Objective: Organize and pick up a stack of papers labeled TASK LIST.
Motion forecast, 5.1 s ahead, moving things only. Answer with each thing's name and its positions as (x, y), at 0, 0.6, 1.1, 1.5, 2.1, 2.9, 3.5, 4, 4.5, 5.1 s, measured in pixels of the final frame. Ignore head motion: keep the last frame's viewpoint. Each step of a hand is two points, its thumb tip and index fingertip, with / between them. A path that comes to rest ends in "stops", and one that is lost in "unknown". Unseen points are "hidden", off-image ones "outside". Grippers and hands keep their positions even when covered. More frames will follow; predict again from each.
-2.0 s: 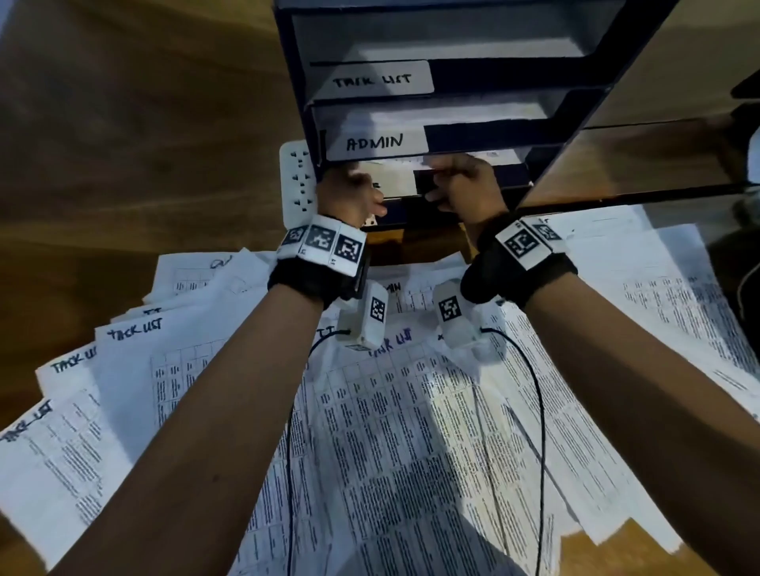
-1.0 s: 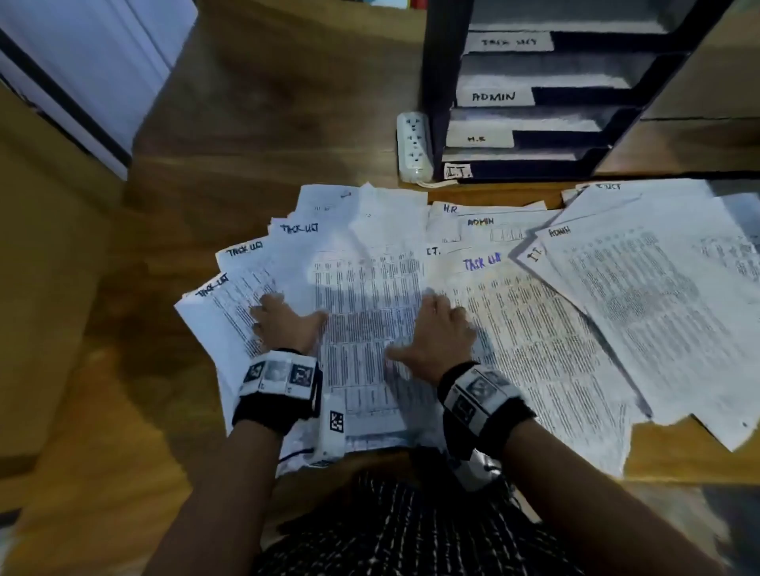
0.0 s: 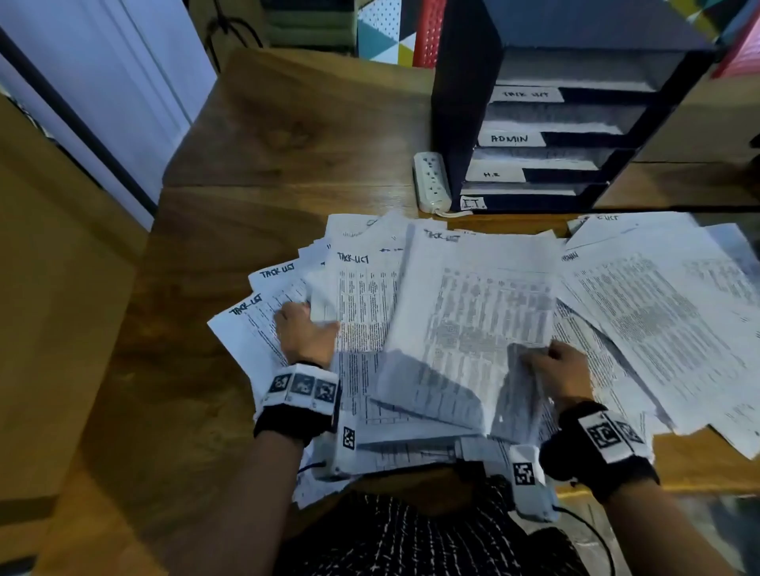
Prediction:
TASK LIST paper stack: (469, 333) (434, 338) (464, 326) (448, 323) (460, 319) (362, 331) (414, 348) (415, 353) (411, 358) (382, 312)
left hand: (336, 321)/(305, 313) (331, 312)/(322, 307) (378, 319)/(385, 320) (359, 306)/(354, 332) (349, 316)/(357, 312) (300, 314)/(284, 312) (347, 317)/(350, 304) (342, 305)/(352, 326) (328, 313)/(342, 319) (317, 272)/(286, 242)
right hand: (525, 358)/(529, 365) (474, 360)/(480, 353) (505, 343)/(527, 326) (505, 327)/(517, 340) (512, 335)/(512, 326) (444, 366)/(480, 325) (393, 321)/(380, 349) (486, 319)/(487, 310) (477, 301)/(492, 320) (510, 329)/(514, 287)

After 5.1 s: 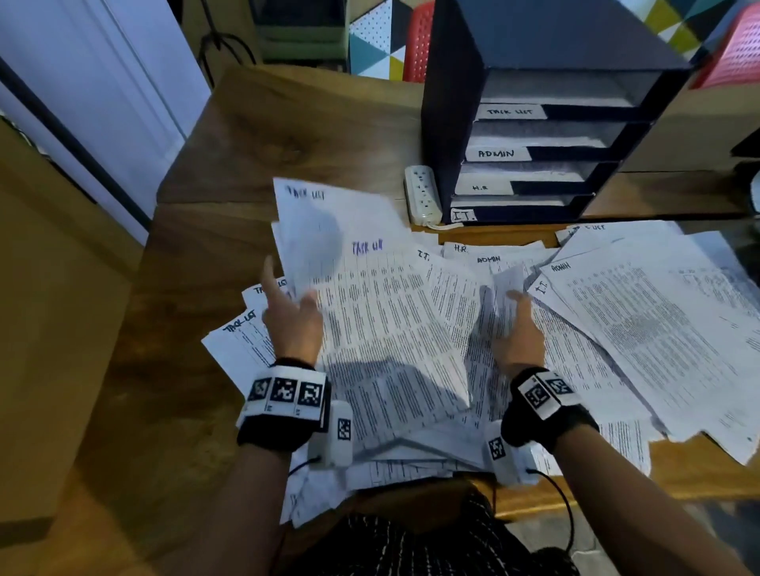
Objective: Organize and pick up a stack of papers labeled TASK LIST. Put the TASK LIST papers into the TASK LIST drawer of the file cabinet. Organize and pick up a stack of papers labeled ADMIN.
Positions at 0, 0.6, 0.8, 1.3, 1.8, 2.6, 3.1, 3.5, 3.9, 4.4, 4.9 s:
TASK LIST paper stack: (374, 327) (454, 270) (490, 292) (547, 283) (552, 219) (564, 110) (558, 96) (563, 90) (557, 91) stops
ADMIN paper stack: (641, 327) (641, 327) (641, 327) (641, 327) (641, 327) (641, 327) (641, 327) (641, 327) (637, 325) (571, 319) (547, 319)
left hand: (309, 289)/(278, 260) (390, 224)/(380, 222) (424, 243)/(422, 234) (514, 253)/(480, 230) (480, 223)/(472, 214) (515, 123)/(475, 114) (529, 129)/(510, 105) (530, 133)/(505, 101) (550, 318)/(531, 279) (628, 272)/(595, 287) (531, 282)/(506, 313)
right hand: (501, 340)/(505, 298) (551, 267)/(537, 257) (554, 263)/(560, 242) (604, 278)/(634, 233) (630, 221)/(639, 223) (628, 127)/(627, 123) (595, 122)/(587, 114) (576, 130)/(580, 106) (556, 330)/(573, 297) (562, 288)/(547, 311) (589, 299)/(605, 303)

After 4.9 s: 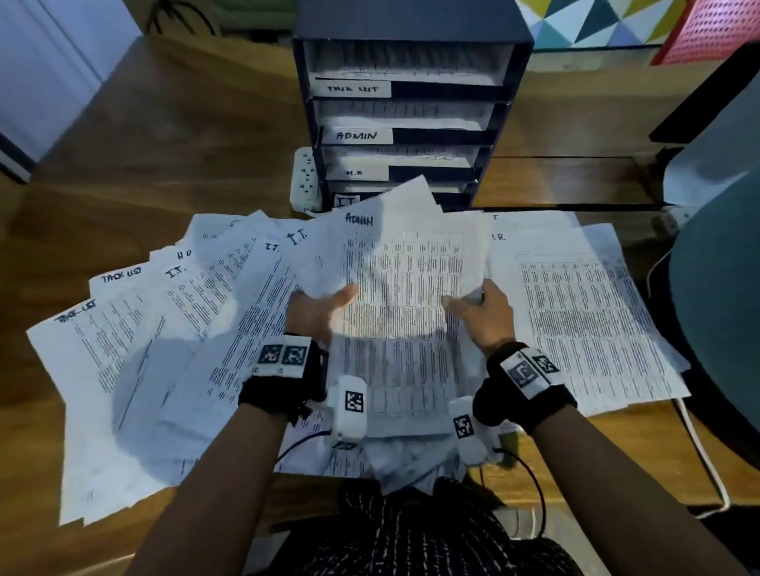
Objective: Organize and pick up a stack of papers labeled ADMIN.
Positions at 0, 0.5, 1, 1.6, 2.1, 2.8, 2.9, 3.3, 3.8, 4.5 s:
ADMIN paper stack: (401, 315) (433, 336) (387, 321) (393, 362) (388, 362) (420, 372) (419, 376) (412, 380) (405, 388) (396, 344)
I.T. paper stack: (309, 273) (322, 288) (316, 292) (310, 275) (319, 275) (395, 262) (366, 281) (312, 313) stops
left hand: (364, 277)/(341, 309) (311, 267)/(291, 293) (298, 256)/(328, 281) (320, 296)/(327, 305) (321, 319)/(316, 336) (258, 303)/(242, 277) (258, 303)/(239, 270) (279, 311)/(261, 287) (304, 302)/(294, 318) (274, 282)/(243, 272)
right hand: (441, 295)/(460, 300) (493, 304)/(490, 303) (447, 282)/(471, 306) (451, 323)/(458, 308) (444, 328)/(441, 310) (479, 334)/(473, 331) (479, 344)/(466, 347) (458, 337)/(458, 320) (466, 348)/(455, 335) (456, 296)/(457, 290)

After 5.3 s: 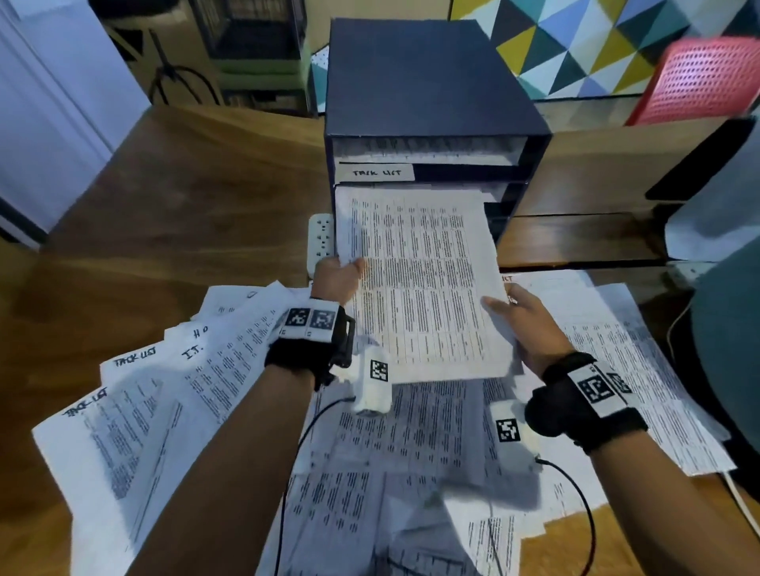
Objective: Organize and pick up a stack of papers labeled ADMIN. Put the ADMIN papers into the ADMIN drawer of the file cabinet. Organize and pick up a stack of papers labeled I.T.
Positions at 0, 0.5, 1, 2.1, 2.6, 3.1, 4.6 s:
ADMIN paper stack: (422, 283) (424, 215) (416, 195) (423, 191) stops
I.T. paper stack: (410, 422) (410, 422) (410, 422) (438, 365) (441, 418) (441, 449) (339, 399)
left hand: (360, 257)/(361, 267) (369, 231)/(375, 234) (368, 215)/(370, 204) (291, 358)/(279, 359) (269, 392)/(282, 410) (310, 410)/(280, 387) (207, 389)/(217, 427)
right hand: (482, 300)/(473, 289) (481, 217)/(485, 208) (463, 203)/(469, 195) (498, 372)/(514, 383) (493, 405)/(482, 389) (468, 440)/(475, 440) (395, 406)/(395, 438)

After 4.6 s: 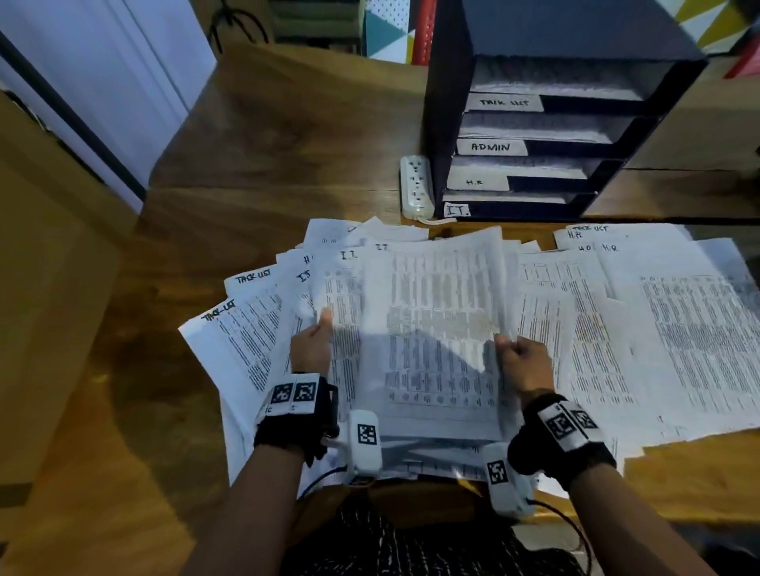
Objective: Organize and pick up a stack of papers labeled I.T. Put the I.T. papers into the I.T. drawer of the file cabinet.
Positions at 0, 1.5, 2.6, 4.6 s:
I.T. paper stack: (427, 333) (279, 128) (457, 205) (501, 203)
left hand: (328, 306)/(336, 340) (115, 55)/(130, 94) (376, 202)/(370, 182) (465, 221)/(468, 223)
right hand: (500, 334)/(506, 360) (472, 352)/(488, 331) (511, 240)/(538, 212) (551, 204)/(541, 205)

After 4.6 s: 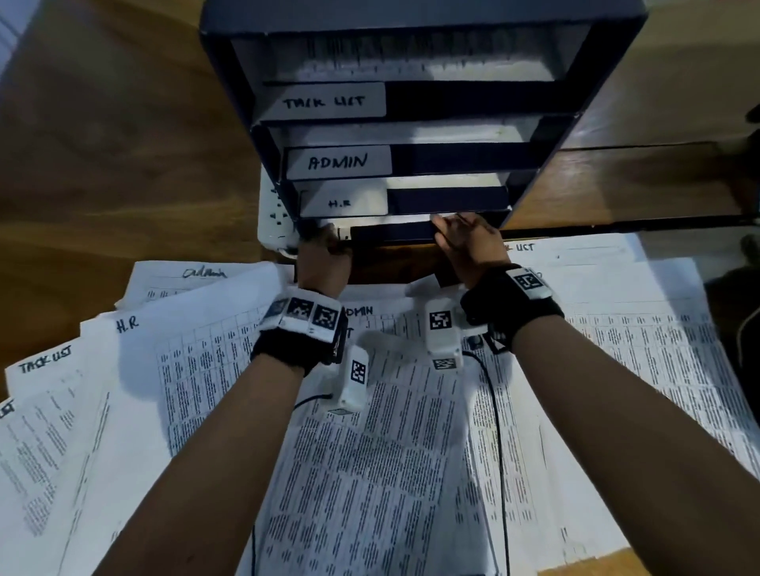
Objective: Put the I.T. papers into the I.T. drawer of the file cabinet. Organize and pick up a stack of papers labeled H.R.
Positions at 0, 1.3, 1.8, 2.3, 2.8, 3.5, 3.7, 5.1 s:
I.T. paper stack: (392, 221) (405, 229) stops
H.R. paper stack: (647, 362) (606, 368) (577, 316) (548, 190) (410, 419) (448, 402) (431, 456) (203, 255)
left hand: (346, 249)/(351, 249) (556, 265)/(548, 236) (483, 261)/(443, 226) (309, 195)/(336, 192) (248, 406)/(215, 378) (272, 389)/(269, 389) (288, 394)/(290, 391) (67, 332)/(81, 326)
right hand: (457, 219)/(452, 214) (579, 321)/(612, 295) (697, 268)/(709, 290) outside (475, 389)/(477, 401) (527, 401)/(529, 390) (491, 413)/(489, 405) (462, 378)/(471, 374)

